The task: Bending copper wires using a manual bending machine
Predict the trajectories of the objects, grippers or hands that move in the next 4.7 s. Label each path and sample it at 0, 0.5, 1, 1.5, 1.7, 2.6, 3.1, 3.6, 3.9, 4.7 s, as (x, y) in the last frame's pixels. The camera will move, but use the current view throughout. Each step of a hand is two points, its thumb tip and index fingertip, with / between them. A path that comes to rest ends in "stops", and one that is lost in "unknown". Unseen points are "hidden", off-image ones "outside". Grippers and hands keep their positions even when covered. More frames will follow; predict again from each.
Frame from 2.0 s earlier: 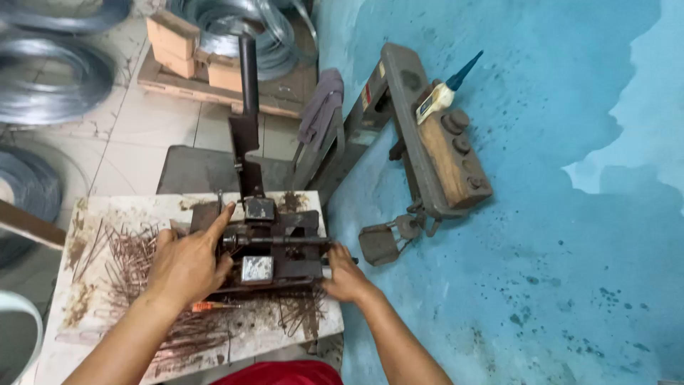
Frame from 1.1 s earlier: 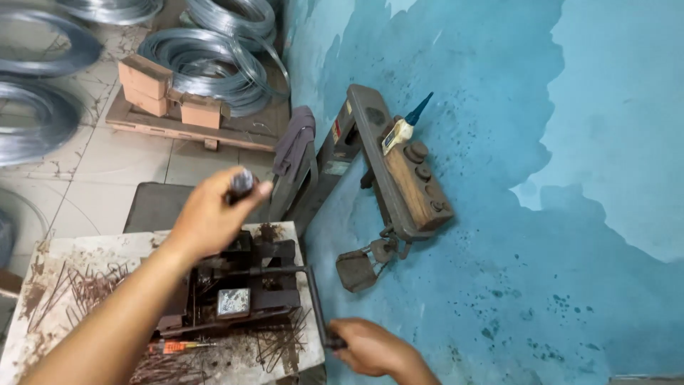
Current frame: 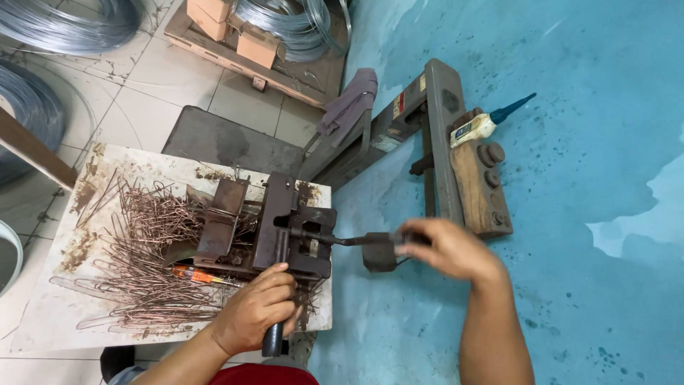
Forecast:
black clamp lever of bending machine: (277, 291) (278, 289) (276, 290) (278, 288) (279, 287) (279, 283) (293, 267) (303, 112) (298, 88) (300, 89)
metal crank handle of bending machine: (374, 238) (337, 273) (338, 229) (363, 219) (340, 230) (338, 230) (352, 284) (365, 291) (360, 283) (350, 253)
left hand: (302, 309)/(288, 315) (301, 305)/(282, 314) (299, 307)/(282, 315) (301, 306)/(286, 313) (302, 306)/(286, 314) (304, 307)/(291, 312) (329, 284)/(304, 292) (329, 120)/(308, 95) (302, 124)/(295, 79) (163, 288)/(157, 271)
right hand: (398, 252)/(395, 242) (333, 326)/(342, 318) (339, 220)/(333, 220) (391, 203)/(394, 185) (342, 223)/(339, 224) (336, 226)/(333, 225) (326, 309)/(337, 329) (340, 308)/(348, 331) (335, 303)/(343, 321) (234, 312)/(232, 296)

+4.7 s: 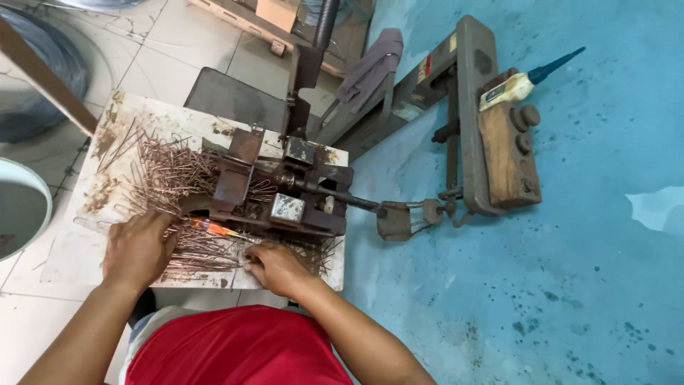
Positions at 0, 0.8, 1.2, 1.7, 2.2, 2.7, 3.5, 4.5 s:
copper wire piece: hidden hidden hidden (216, 229) (228, 227) (287, 189) (278, 183) hidden
left hand: (179, 237)/(174, 221) (176, 246)/(180, 234) (176, 248)/(173, 233) (192, 233)/(185, 223) (194, 213)/(194, 200) (246, 184)/(247, 169) (271, 195)/(263, 175) (247, 185)/(255, 175)
right hand: (248, 266)/(246, 251) (202, 247)/(200, 236) (219, 240)/(215, 233) (249, 245)/(253, 246) (253, 258)/(254, 239) (329, 208)/(330, 212) (296, 193)/(298, 190) (356, 214)/(357, 211)

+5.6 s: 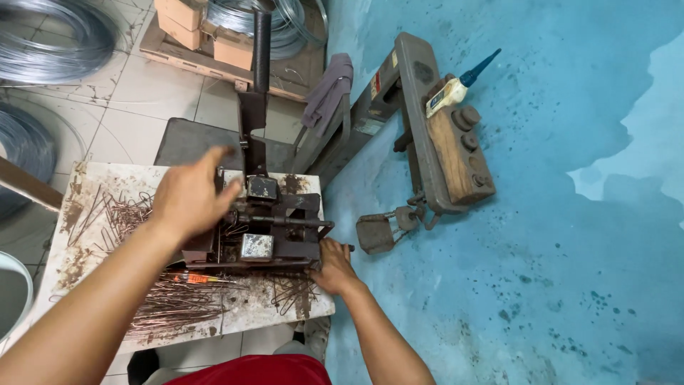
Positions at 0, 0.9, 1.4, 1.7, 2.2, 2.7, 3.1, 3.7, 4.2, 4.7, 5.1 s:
black clamp lever of bending machine: (261, 75) (264, 256) (264, 274) (264, 276) (266, 275) (264, 279) (264, 275) (264, 273) (264, 274) (264, 269) (276, 120)
metal crank handle of bending machine: (325, 232) (346, 242) (323, 225) (330, 260) (325, 218) (341, 207) (324, 234) (323, 207) (343, 206) (323, 242) (344, 262)
left hand: (244, 191)/(226, 159) (294, 281)/(278, 283) (286, 291)/(275, 298) (286, 295)/(274, 303) (287, 291)/(274, 300) (284, 298)/(270, 305) (284, 292)/(272, 302) (283, 290)/(270, 300) (285, 293)/(272, 300) (284, 290)/(274, 292) (307, 121)/(281, 114)
right hand: (310, 274)/(320, 243) (372, 268)/(371, 243) (325, 233)/(323, 238) (350, 313)/(353, 306) (334, 220)/(331, 222) (373, 205)/(375, 192) (318, 266)/(323, 260) (325, 195)/(319, 189) (370, 204)/(370, 199) (307, 278)/(306, 269) (332, 295)/(346, 313)

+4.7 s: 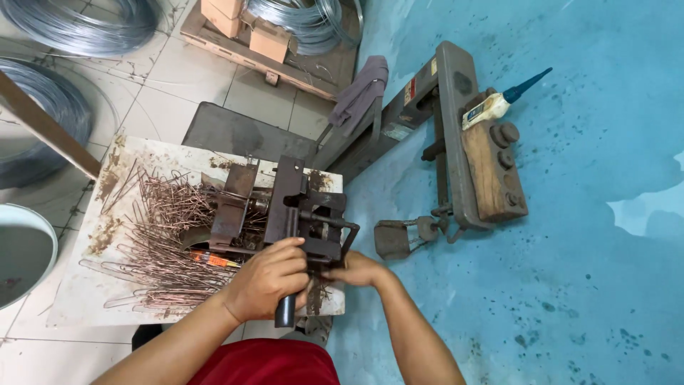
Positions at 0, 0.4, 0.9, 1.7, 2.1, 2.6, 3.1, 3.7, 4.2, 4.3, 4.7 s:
black clamp lever of bending machine: (289, 262) (317, 115) (304, 83) (309, 73) stops
metal crank handle of bending machine: (348, 243) (371, 267) (361, 248) (362, 241) stops
copper wire piece: hidden hidden hidden hidden (205, 262) (296, 266) (288, 283) (277, 211) (272, 206) (273, 204) (271, 215)
left hand: (309, 286)/(300, 286) (355, 122)/(329, 112) (307, 107)/(304, 67) (183, 280)/(179, 272) (197, 272)/(190, 258) (276, 288)/(278, 286) (296, 267)/(297, 250) (245, 200)/(244, 195) (245, 219)/(246, 203) (253, 225)/(254, 203) (262, 220)/(259, 205)
right hand: (324, 276)/(323, 267) (350, 296)/(360, 316) (339, 265)/(342, 258) (230, 275)/(233, 271) (228, 277)/(231, 272) (316, 252)/(315, 249) (299, 245)/(295, 253) (318, 228)/(316, 226) (302, 212)/(300, 210) (296, 209)/(294, 208) (282, 226)/(283, 228)

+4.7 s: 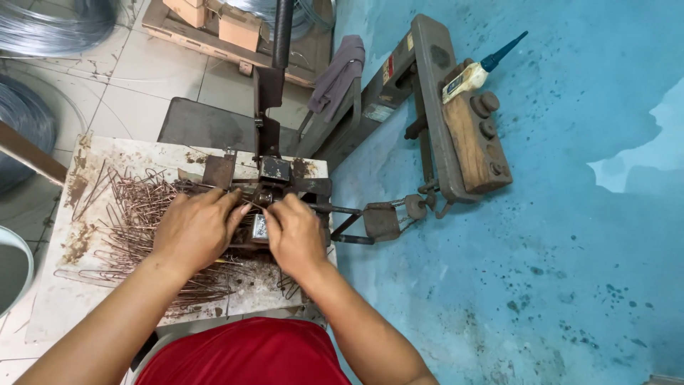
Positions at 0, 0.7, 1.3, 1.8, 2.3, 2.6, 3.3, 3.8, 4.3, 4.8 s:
black clamp lever of bending machine: (281, 53) (281, 53) (281, 53) (281, 53) (285, 52) (281, 233) (276, 258) stops
metal crank handle of bending machine: (345, 225) (349, 214) (341, 196) (337, 219) (338, 221) (349, 246) (336, 219) (339, 180) (362, 184) (341, 240)
left hand: (243, 210)/(239, 195) (227, 212)/(235, 192) (231, 221)/(244, 181) (273, 92)/(258, 74) (325, 26)/(316, 23) (323, 244)/(296, 254) (302, 271)/(285, 279) stops
right hand: (265, 215)/(267, 217) (338, 226)/(341, 224) (334, 218)/(336, 186) (315, 256)/(328, 226) (316, 260)/(329, 235) (356, 293)/(356, 287) (325, 266)/(332, 261) (343, 162)/(345, 153) (395, 191)/(393, 185) (351, 297)/(366, 289)

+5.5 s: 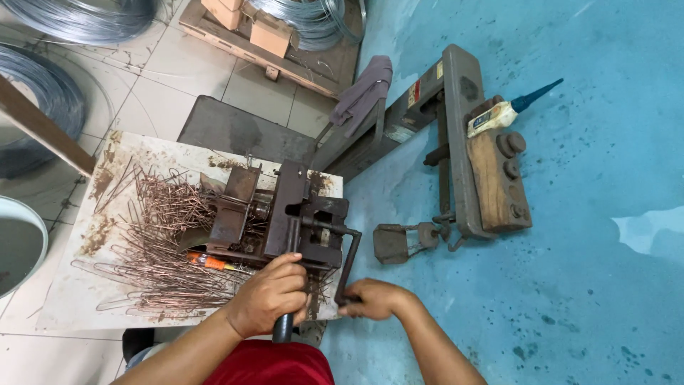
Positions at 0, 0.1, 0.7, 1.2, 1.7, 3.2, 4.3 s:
black clamp lever of bending machine: (287, 276) (287, 276) (290, 278) (331, 135) (319, 73) (316, 81) (316, 81)
metal crank handle of bending machine: (348, 265) (359, 272) (385, 239) (376, 284) (362, 259) (355, 246) (355, 246)
copper wire piece: hidden hidden hidden hidden hidden (164, 266) (250, 239)
left hand: (311, 299)/(298, 305) (311, 302)/(298, 305) (314, 307)/(299, 304) (369, 133)/(338, 140) (334, 77)/(322, 55) (159, 272)/(151, 265) (246, 231)/(249, 233)
right hand: (340, 313)/(348, 311) (358, 329)/(378, 326) (403, 247)/(407, 229) (372, 332)/(373, 321) (348, 294)/(354, 270) (187, 271)/(192, 269) (251, 268)/(244, 260)

